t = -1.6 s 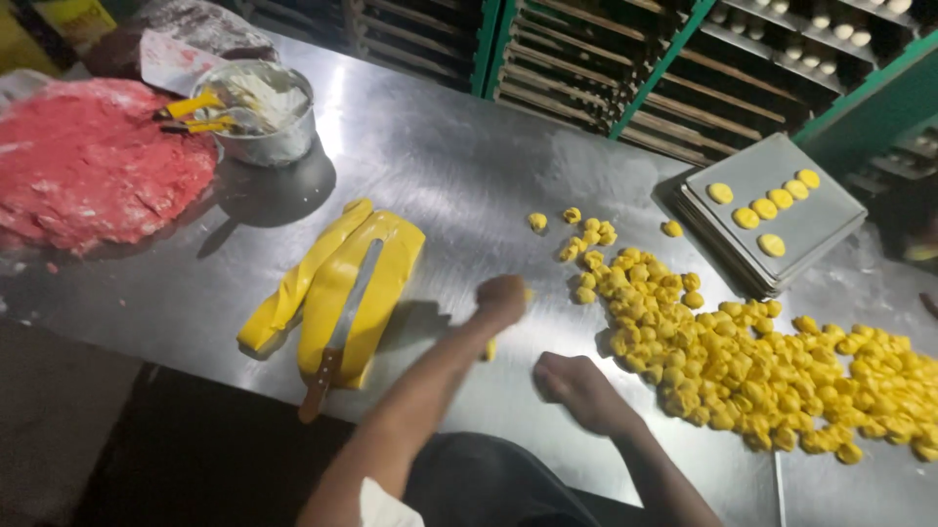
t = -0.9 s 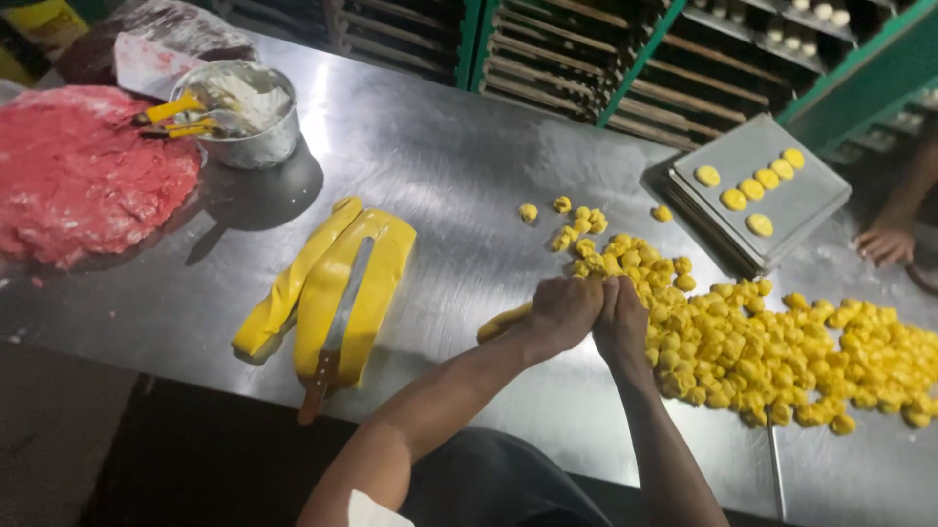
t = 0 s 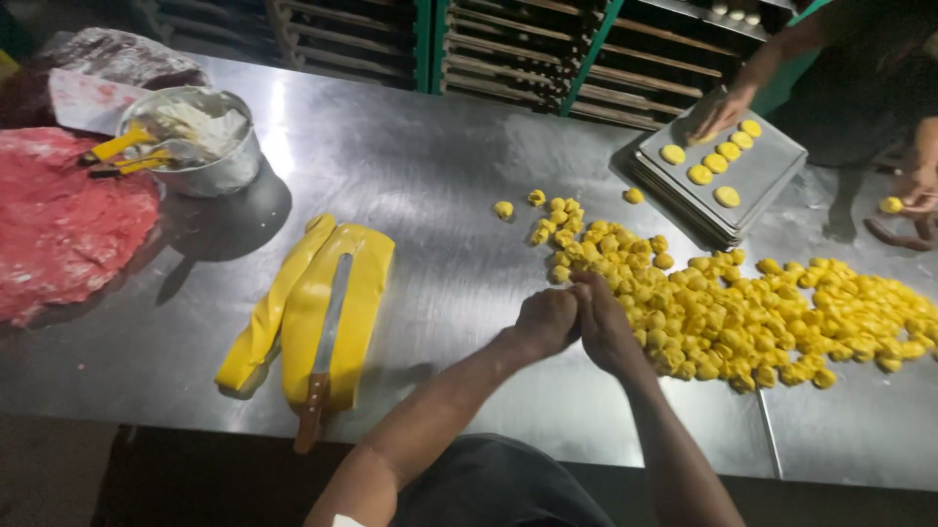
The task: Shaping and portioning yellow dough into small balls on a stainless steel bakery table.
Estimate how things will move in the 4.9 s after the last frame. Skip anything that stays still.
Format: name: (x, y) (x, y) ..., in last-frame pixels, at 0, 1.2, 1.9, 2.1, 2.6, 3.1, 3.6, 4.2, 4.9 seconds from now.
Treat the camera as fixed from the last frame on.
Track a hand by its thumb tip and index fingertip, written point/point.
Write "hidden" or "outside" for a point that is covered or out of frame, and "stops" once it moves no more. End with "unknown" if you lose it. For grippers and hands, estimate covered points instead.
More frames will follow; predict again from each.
short yellow dough rope: (569, 310) (569, 306) (562, 289) (572, 301) (464, 302) (560, 295) (586, 307) hidden hidden
left hand: (585, 310)/(572, 312) (573, 313)/(563, 317) (574, 298)/(565, 291) (580, 300)/(569, 305) (504, 299)/(502, 296) (566, 306)/(557, 301) (591, 316)/(579, 321) (528, 306)/(529, 273) (570, 317)/(567, 320)
right hand: (589, 281)/(581, 276) (578, 286)/(576, 295) (576, 283)/(577, 272) (583, 282)/(577, 278) (539, 335)/(535, 337) (586, 296)/(592, 286) (604, 288)/(600, 301) (539, 317)/(549, 291) (590, 301)/(583, 301)

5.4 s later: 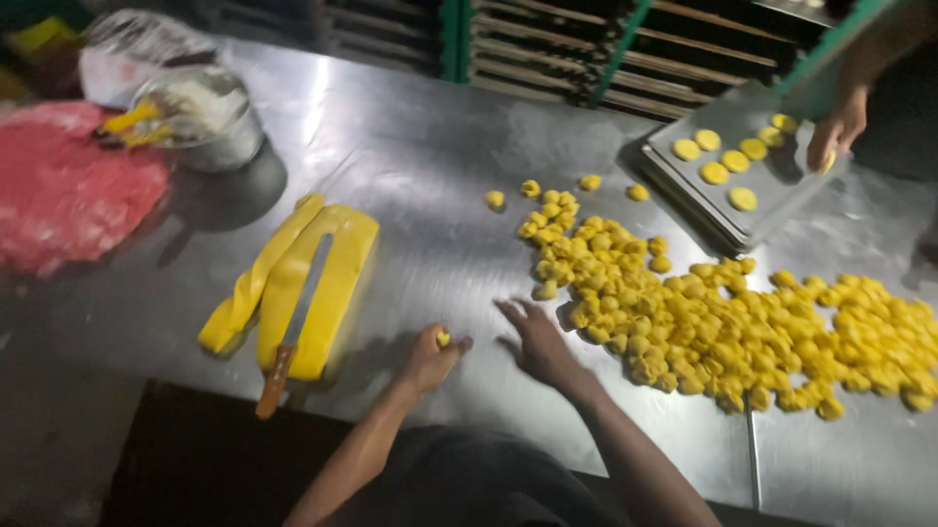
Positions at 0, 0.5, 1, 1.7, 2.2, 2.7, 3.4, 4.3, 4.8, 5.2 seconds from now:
short yellow dough rope: (443, 338) (441, 383) hidden hidden hidden hidden hidden hidden hidden hidden
long yellow dough strip: (261, 271) (261, 271) (261, 271) (249, 267) (308, 281) (490, 353) (499, 360) (488, 360) (520, 343) (542, 346)
left hand: (466, 340)/(453, 345) (459, 380)/(453, 372) (407, 338)/(405, 334) (200, 330)/(171, 304) (200, 283)/(185, 273) (411, 325)/(423, 284) (453, 379)/(441, 336) (465, 369)/(449, 333) (629, 377)/(631, 339) (756, 458)/(747, 395)
right hand: (498, 341)/(490, 302) (476, 375)/(474, 364) (464, 359)/(456, 349) (261, 200)/(272, 185) (324, 274)/(332, 255) (595, 436)/(638, 426) (585, 417)/(608, 389) (599, 410)/(621, 386) (685, 436)/(691, 418) (755, 498)/(763, 470)

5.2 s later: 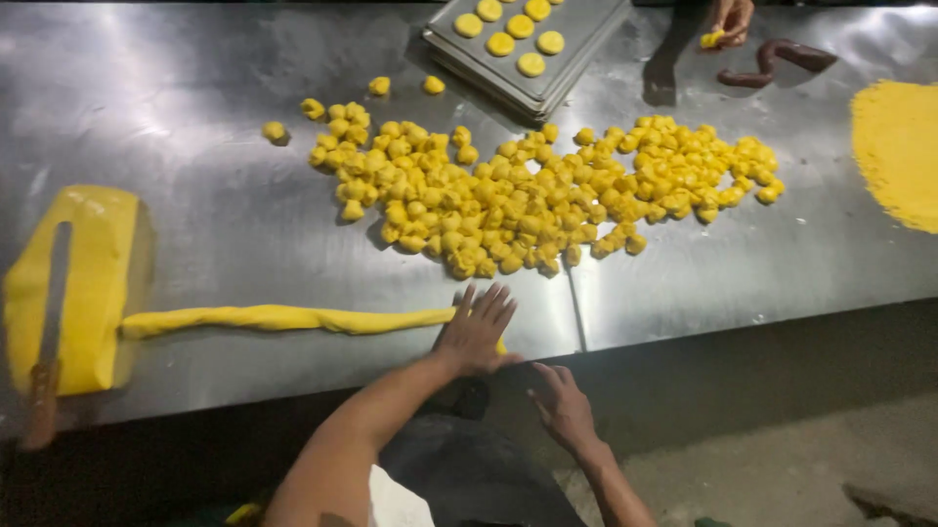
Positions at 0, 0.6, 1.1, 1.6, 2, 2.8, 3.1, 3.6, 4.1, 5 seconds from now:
long yellow dough strip: (315, 318) (323, 322) (355, 315) (170, 416) (141, 395) (231, 371) (227, 381) (169, 387) (210, 378) (183, 385)
left hand: (520, 361)/(510, 302) (525, 382)/(516, 330) (535, 360)/(530, 335) (327, 324)/(314, 284) (188, 304)/(188, 308) (191, 275)/(180, 285) (210, 293)/(182, 259) (238, 290)/(240, 289) (191, 290)/(195, 290) (194, 285)/(199, 283)
right hand: (532, 393)/(538, 364) (586, 380)/(585, 353) (614, 397)/(608, 391) (338, 318)/(336, 290) (154, 277)/(171, 268) (141, 322)/(137, 312) (207, 308)/(200, 277) (198, 273)/(199, 268) (141, 360)/(152, 369) (203, 275)/(205, 292)

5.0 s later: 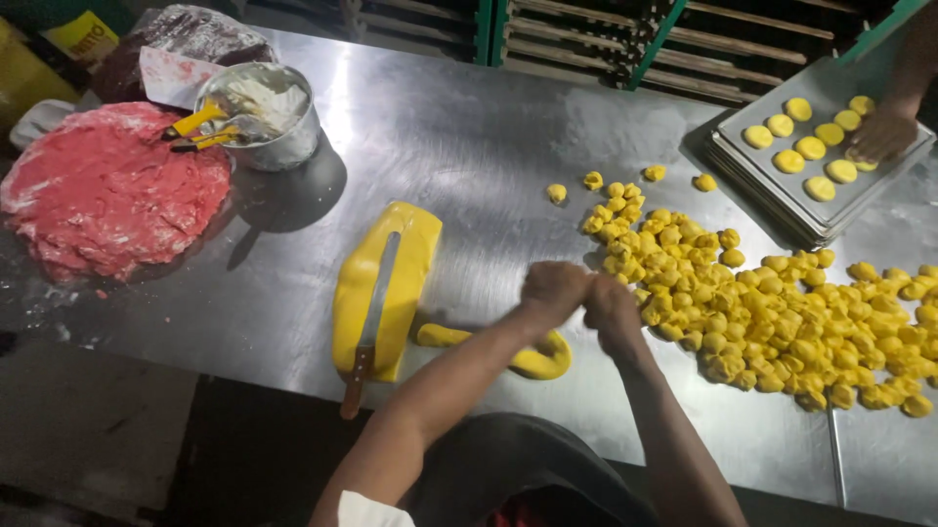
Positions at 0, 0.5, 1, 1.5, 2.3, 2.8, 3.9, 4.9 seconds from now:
long yellow dough strip: (539, 366) (529, 363) (541, 362) (529, 360) (510, 335) (543, 344) (529, 335) (524, 339)
left hand: (570, 287)/(567, 286) (587, 303)/(587, 293) (588, 294)/(579, 297) (597, 305)/(593, 296) (609, 321)/(636, 290) (681, 340)/(669, 341) (651, 323)/(646, 324) (640, 322)/(632, 321)
right hand: (596, 283)/(578, 296) (603, 292)/(605, 283) (605, 294)/(590, 310) (602, 300)/(610, 291) (632, 341)/(646, 321) (698, 318)/(687, 325) (671, 316)/(658, 329) (661, 314)/(643, 332)

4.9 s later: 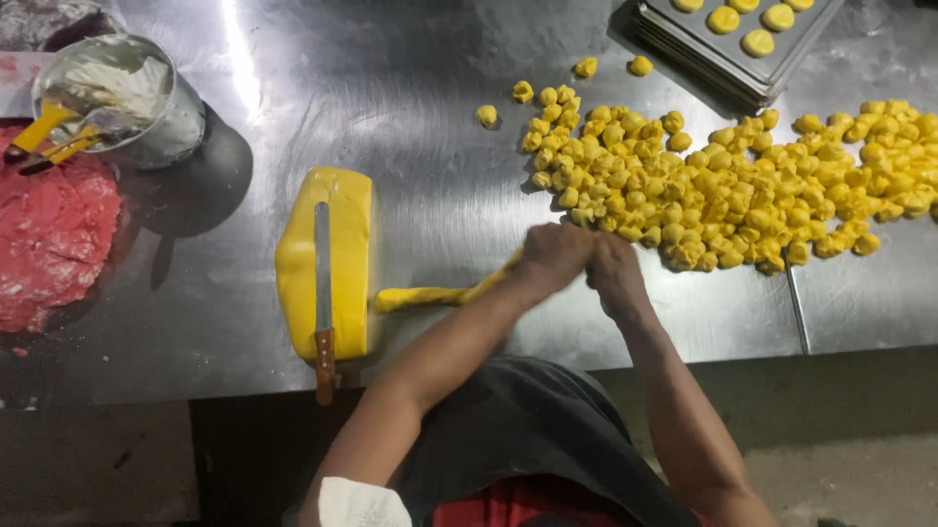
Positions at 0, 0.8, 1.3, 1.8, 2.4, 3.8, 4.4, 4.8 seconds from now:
long yellow dough strip: (469, 296) (464, 295) (411, 292) (429, 289) (473, 294) (443, 302) (487, 281) (460, 289)
left hand: (578, 249)/(571, 251) (592, 261)/(582, 261) (530, 248)/(539, 218) (555, 291)/(548, 284) (632, 276)/(624, 274) (556, 262)/(566, 221) (600, 238)/(588, 241) (585, 252)/(599, 222)
right hand: (595, 238)/(583, 259) (598, 227)/(591, 232) (535, 264)/(542, 245) (558, 255)/(558, 261) (643, 316)/(628, 318) (565, 267)/(567, 247) (611, 250)/(605, 269) (600, 259)/(606, 240)

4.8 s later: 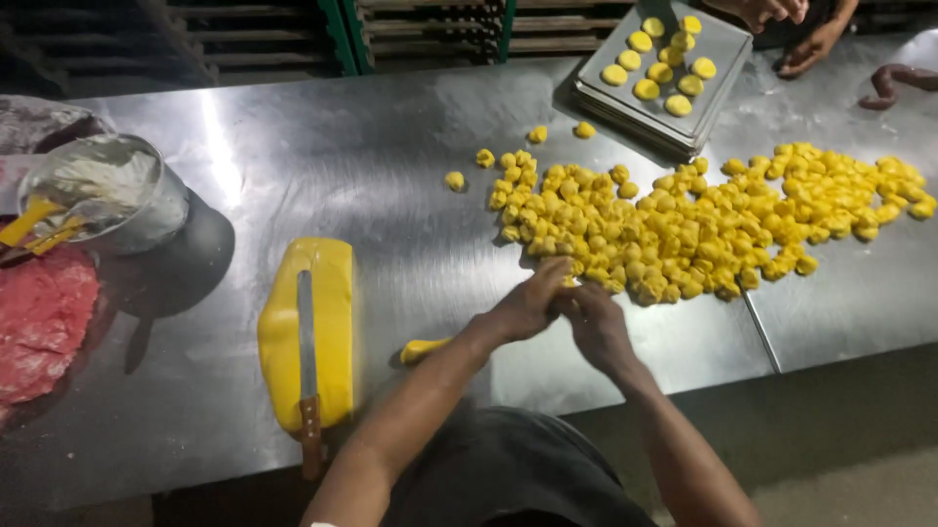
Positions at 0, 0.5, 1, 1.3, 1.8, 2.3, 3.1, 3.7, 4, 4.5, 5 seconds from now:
long yellow dough strip: (437, 347) (469, 334) (489, 342) (465, 338) (439, 328) (481, 332) (507, 316) (483, 336) (528, 313) (535, 306) (542, 300)
left hand: (550, 299)/(558, 271) (565, 301)/(559, 301) (555, 311)/(561, 295) (570, 307)/(560, 310) (531, 292)/(545, 262) (574, 309)/(566, 309) (572, 297)/(561, 296) (514, 290)/(517, 278) (572, 305)/(568, 299) (538, 307)/(533, 307) (555, 311)/(557, 306)
right hand: (563, 303)/(566, 285) (583, 282)/(579, 289) (571, 297)/(571, 283) (573, 279)/(567, 280) (550, 315)/(555, 305) (582, 276)/(576, 283) (586, 280)/(587, 271) (550, 355)/(538, 345) (579, 289)/(583, 279) (562, 314)/(558, 330) (571, 298)/(571, 285)

